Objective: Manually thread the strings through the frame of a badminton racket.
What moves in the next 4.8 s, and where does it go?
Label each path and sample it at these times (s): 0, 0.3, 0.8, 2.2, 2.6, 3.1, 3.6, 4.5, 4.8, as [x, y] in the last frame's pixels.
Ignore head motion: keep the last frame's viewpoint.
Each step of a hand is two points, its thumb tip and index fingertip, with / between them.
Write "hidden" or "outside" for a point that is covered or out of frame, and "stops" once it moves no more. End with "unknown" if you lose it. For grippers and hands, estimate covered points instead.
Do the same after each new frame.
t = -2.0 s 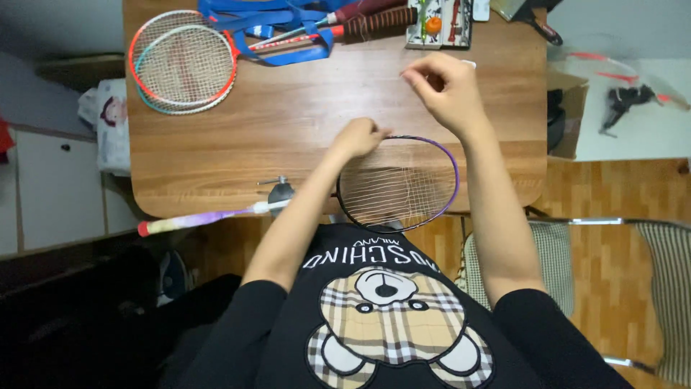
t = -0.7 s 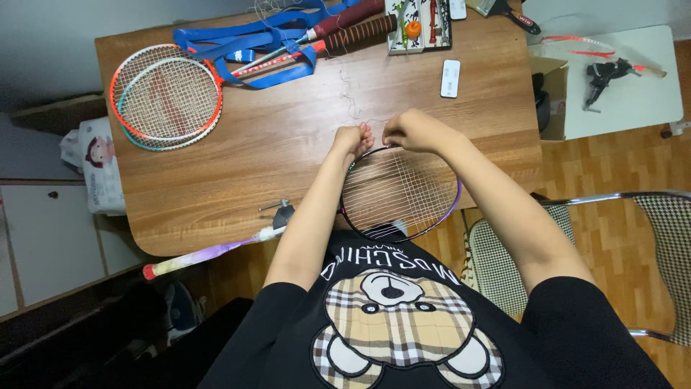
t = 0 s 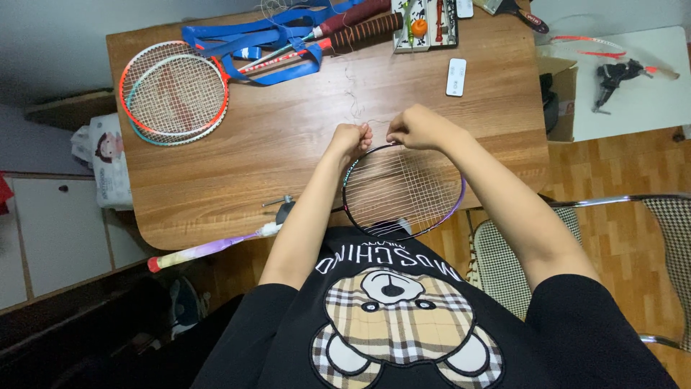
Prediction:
thin white racket string: [377, 123] [380, 132] [382, 142] [414, 208] [418, 217] [421, 219] [415, 219] [418, 238] [407, 244]
left hand: [367, 123]/[370, 131] [370, 124]/[373, 130] [383, 141]/[375, 143] [408, 225]/[419, 231] [404, 233]/[406, 222] [405, 236]/[409, 226] [411, 235]/[407, 220] [397, 241]/[405, 245] [318, 224]/[323, 227]
right hand: [391, 139]/[389, 138] [388, 139]/[388, 136] [388, 145]/[388, 141] [417, 205]/[417, 201] [419, 211]/[421, 208] [423, 216]/[424, 212] [422, 217]/[422, 213] [440, 245]/[426, 241] [458, 256]/[457, 257]

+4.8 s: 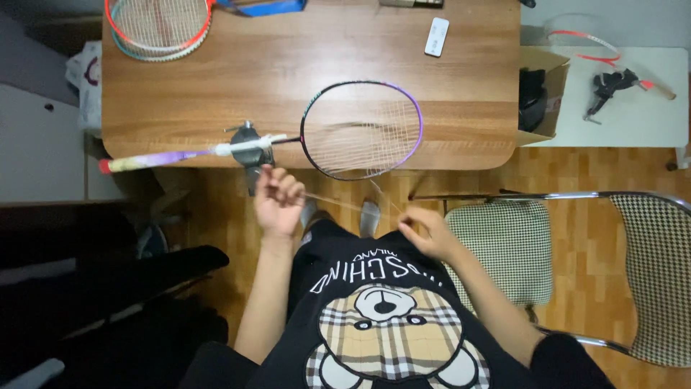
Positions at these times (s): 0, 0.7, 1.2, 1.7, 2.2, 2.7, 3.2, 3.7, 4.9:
thin white racket string: [351, 206] [395, 201] [372, 211] [397, 221] [376, 213] [396, 218] [339, 210] [399, 202] [379, 205]
left hand: [262, 171]/[266, 174] [390, 203]/[396, 204] [323, 233]/[319, 227] [387, 216]/[393, 212] [319, 208]/[323, 202] [390, 214]/[399, 213] [238, 218]/[239, 210] [315, 210]/[315, 211] [377, 211]/[372, 203]
right hand: [402, 228]/[402, 229] [393, 219]/[405, 195] [391, 212]/[384, 212] [415, 284]/[428, 280] [391, 215]/[381, 216] [422, 270]/[431, 264] [409, 211]/[402, 200] [403, 218]/[403, 222] [384, 201]/[386, 200]

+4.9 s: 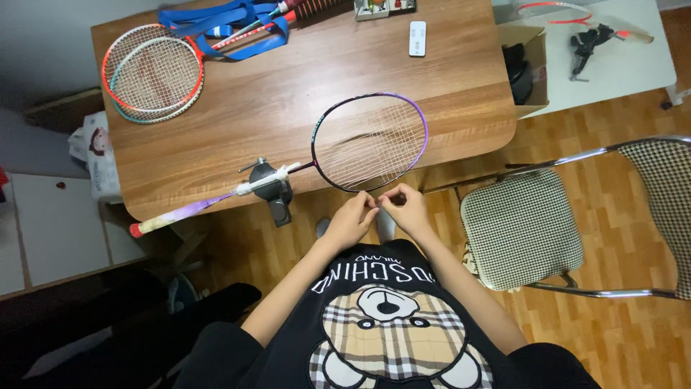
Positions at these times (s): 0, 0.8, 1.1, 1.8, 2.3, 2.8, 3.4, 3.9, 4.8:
thin white racket string: [378, 203] [377, 192] [376, 184] [377, 180] [366, 153] [347, 122] [343, 115] [343, 115] [260, 107]
left hand: [376, 210]/[370, 203] [370, 204]/[366, 198] [368, 182]/[366, 179] [372, 177]/[374, 172] [363, 154]/[363, 147] [328, 110]/[331, 95] [334, 104]/[339, 96] [341, 106]/[344, 103] [170, 85]/[158, 72]
right hand: [383, 198]/[385, 197] [383, 188]/[386, 184] [382, 188]/[385, 186] [381, 182]/[388, 184] [367, 157]/[371, 156] [350, 121]/[355, 122] [347, 120]/[351, 123] [346, 118]/[350, 122] [350, 108]/[340, 105]

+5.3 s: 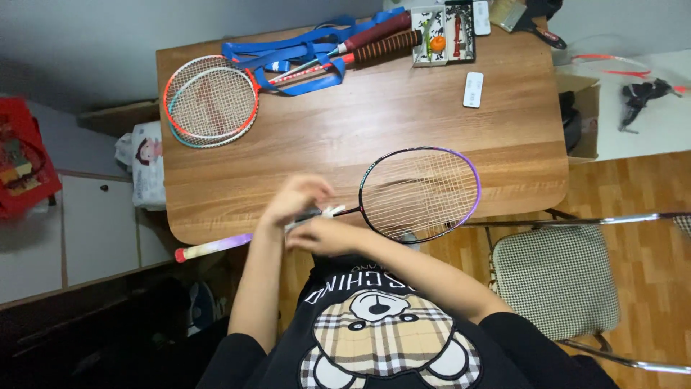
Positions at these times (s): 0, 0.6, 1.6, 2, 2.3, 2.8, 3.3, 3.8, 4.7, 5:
thin white racket string: [329, 205] [332, 193] [347, 177] [298, 124] [403, 132] [405, 129] [405, 129] [405, 132] [406, 135] [409, 144]
left hand: [323, 196]/[332, 197] [323, 182]/[320, 181] [327, 168]/[337, 163] [187, 101]/[196, 94] [374, 140]/[380, 135] [401, 144]/[407, 146] [400, 145]/[405, 147] [407, 151]/[408, 151] [411, 155]/[412, 147] [409, 157]/[407, 153]
right hand: [292, 252]/[291, 252] [291, 267]/[286, 260] [307, 221]/[299, 214] [397, 141]/[400, 141] [422, 110]/[416, 120] [417, 111]/[411, 121] stops

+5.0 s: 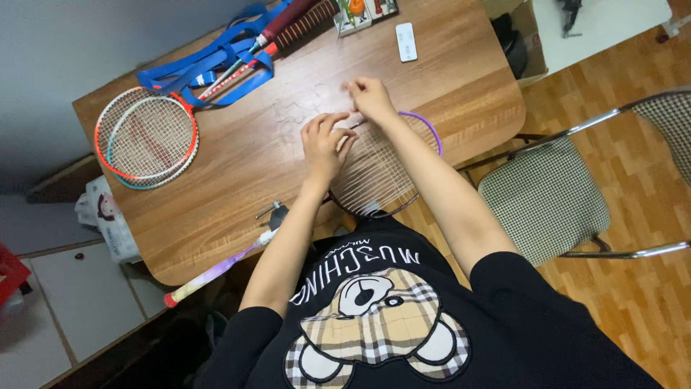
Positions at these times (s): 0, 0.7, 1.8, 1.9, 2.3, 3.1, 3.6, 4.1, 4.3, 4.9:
thin white racket string: [351, 121] [377, 176] [409, 187] [407, 187] [403, 186] [401, 205] [436, 233] [408, 206] [401, 207] [418, 207]
left hand: [354, 136]/[350, 133] [369, 178]/[373, 173] [405, 204]/[408, 191] [403, 203]/[404, 188] [400, 202]/[401, 187] [378, 207]/[384, 211] [349, 216]/[352, 220] [393, 219]/[395, 206] [384, 228]/[387, 225] [405, 220]/[409, 217]
right hand: [348, 85]/[344, 96] [386, 178]/[385, 173] [410, 185]/[411, 181] [409, 184]/[409, 179] [406, 182]/[406, 178] [424, 209]/[419, 207] [482, 214]/[488, 225] [425, 206]/[420, 200] [411, 201]/[406, 209] [443, 205]/[436, 194]

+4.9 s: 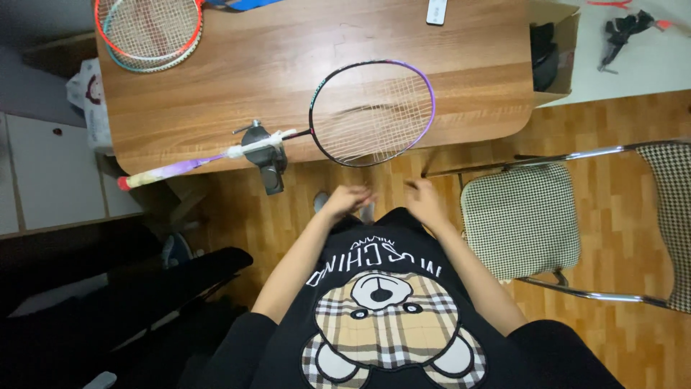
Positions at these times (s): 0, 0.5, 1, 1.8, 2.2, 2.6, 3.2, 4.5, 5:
thin white racket string: [387, 187] [355, 221] [388, 192] [364, 172] [362, 163] [362, 155] [356, 147] [344, 84] [345, 83]
left hand: [370, 195]/[376, 194] [263, 223]/[266, 225] [369, 192]/[380, 191] [367, 186]/[364, 184] [353, 177]/[352, 170] [353, 161]/[352, 152] [357, 133]/[352, 136] [335, 79]/[343, 72] [347, 76]/[350, 78]
right hand: [410, 193]/[407, 180] [452, 196]/[453, 205] [422, 199]/[427, 193] [370, 176]/[367, 174] [370, 165]/[369, 163] [369, 160]/[370, 158] [363, 154]/[372, 154] [345, 89]/[350, 90] [345, 85]/[351, 90]

